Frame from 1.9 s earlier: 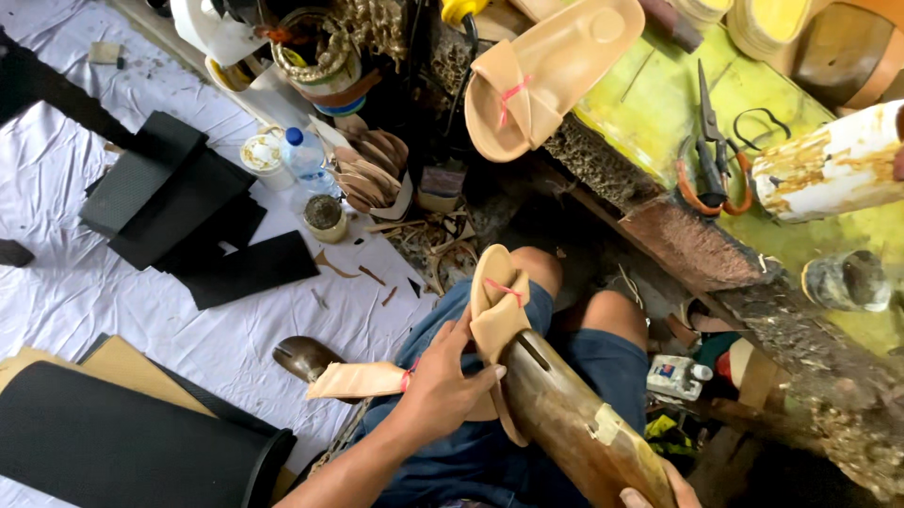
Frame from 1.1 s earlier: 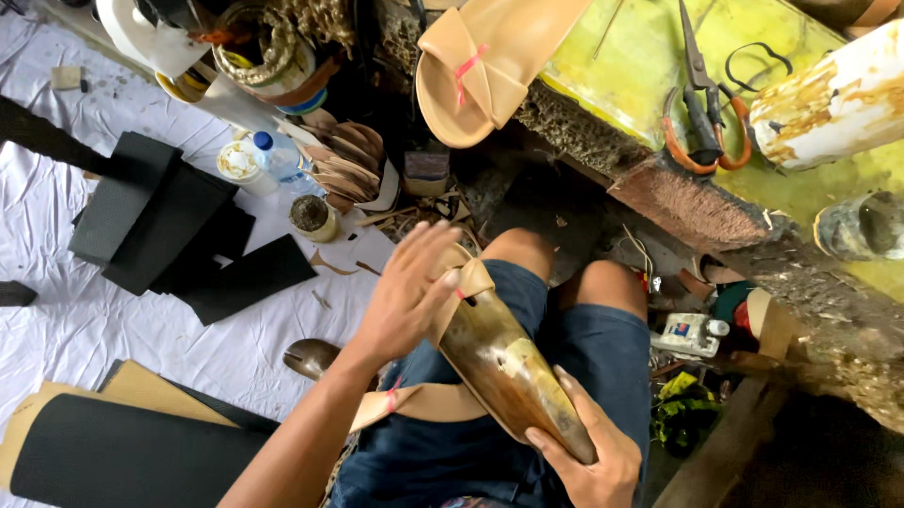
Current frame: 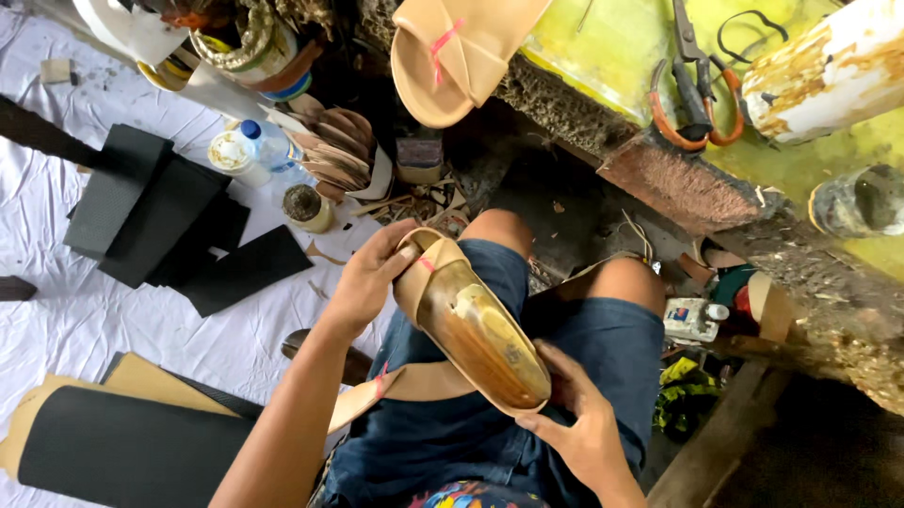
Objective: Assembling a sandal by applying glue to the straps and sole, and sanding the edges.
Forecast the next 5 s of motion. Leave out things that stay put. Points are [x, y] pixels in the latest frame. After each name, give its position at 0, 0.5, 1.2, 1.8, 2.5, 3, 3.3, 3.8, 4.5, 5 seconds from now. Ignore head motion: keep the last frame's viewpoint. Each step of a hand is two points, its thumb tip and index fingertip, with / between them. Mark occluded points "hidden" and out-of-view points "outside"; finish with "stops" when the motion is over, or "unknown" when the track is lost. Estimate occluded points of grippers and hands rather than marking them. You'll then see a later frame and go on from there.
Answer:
tan sandal with two crossed straps: [463, 322] [432, 320] [407, 358] [439, 325] [439, 322] [442, 329] [443, 329] [431, 284] [476, 306] [478, 301]
wooden shoe last: [477, 330] [444, 320] [414, 370] [444, 347] [444, 339] [443, 345] [440, 353] [433, 306] [498, 333] [496, 330]
left hand: [404, 252]/[414, 229] [351, 417]/[349, 458] [378, 363]/[384, 323] [454, 338]/[401, 265] [475, 347]/[395, 283] [461, 350]/[391, 280] [438, 353]/[403, 282] [431, 290]/[396, 237] [423, 319]/[428, 280] [439, 344]/[420, 277]
right hand: [518, 408]/[542, 345] [483, 372]/[497, 331] [453, 455]/[465, 391] [507, 375]/[504, 348] [504, 247]/[512, 249] [526, 308]/[521, 306] [513, 350]/[508, 338] [508, 277]/[498, 274] [527, 306]/[509, 299] [526, 311]/[509, 302]

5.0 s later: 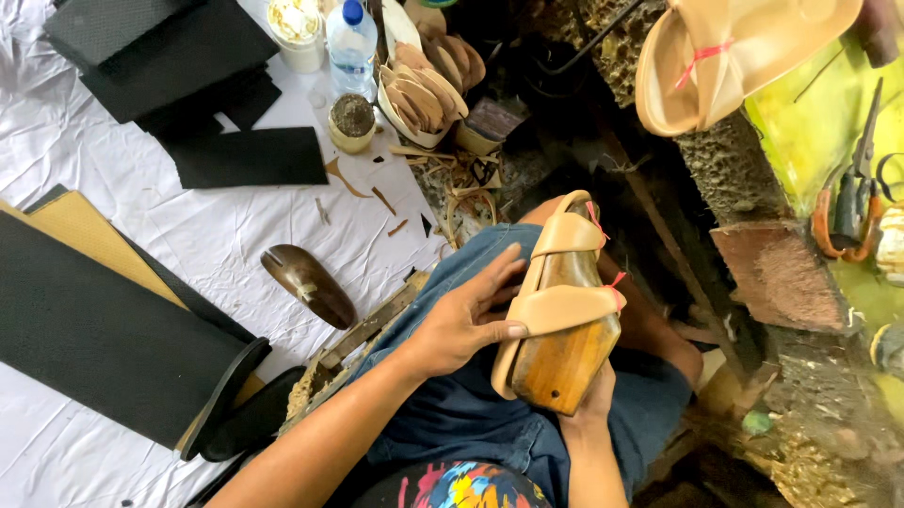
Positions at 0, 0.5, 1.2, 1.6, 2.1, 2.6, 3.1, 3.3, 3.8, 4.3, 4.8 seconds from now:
tan sandal with two crossed straps: [554, 302] [537, 286] [519, 266] [518, 257] [538, 264] [536, 283] [579, 317] [587, 321] [617, 324] [612, 329] [637, 314]
wooden shoe last: [562, 336] [532, 308] [522, 279] [521, 265] [515, 269] [503, 288] [586, 361] [595, 361] [633, 375] [630, 383] [645, 372]
left hand: [524, 333]/[518, 258] [511, 339]/[493, 268] [514, 324]/[509, 230] [531, 287]/[497, 213] [513, 292]/[472, 215] [504, 332]/[471, 277] [592, 400]/[577, 370] [622, 436]/[623, 413] [652, 384]/[646, 340] [660, 375]/[641, 345] [669, 340]/[652, 304]
right hand: [583, 326]/[564, 310] [605, 338]/[578, 308] [555, 331]/[539, 322] [522, 334]/[507, 343] [549, 328]/[549, 342] [570, 345]/[571, 368] [668, 368]/[665, 389] [677, 392]/[661, 396] [684, 395]/[679, 388] [670, 368]/[665, 368] [688, 325]/[694, 336]

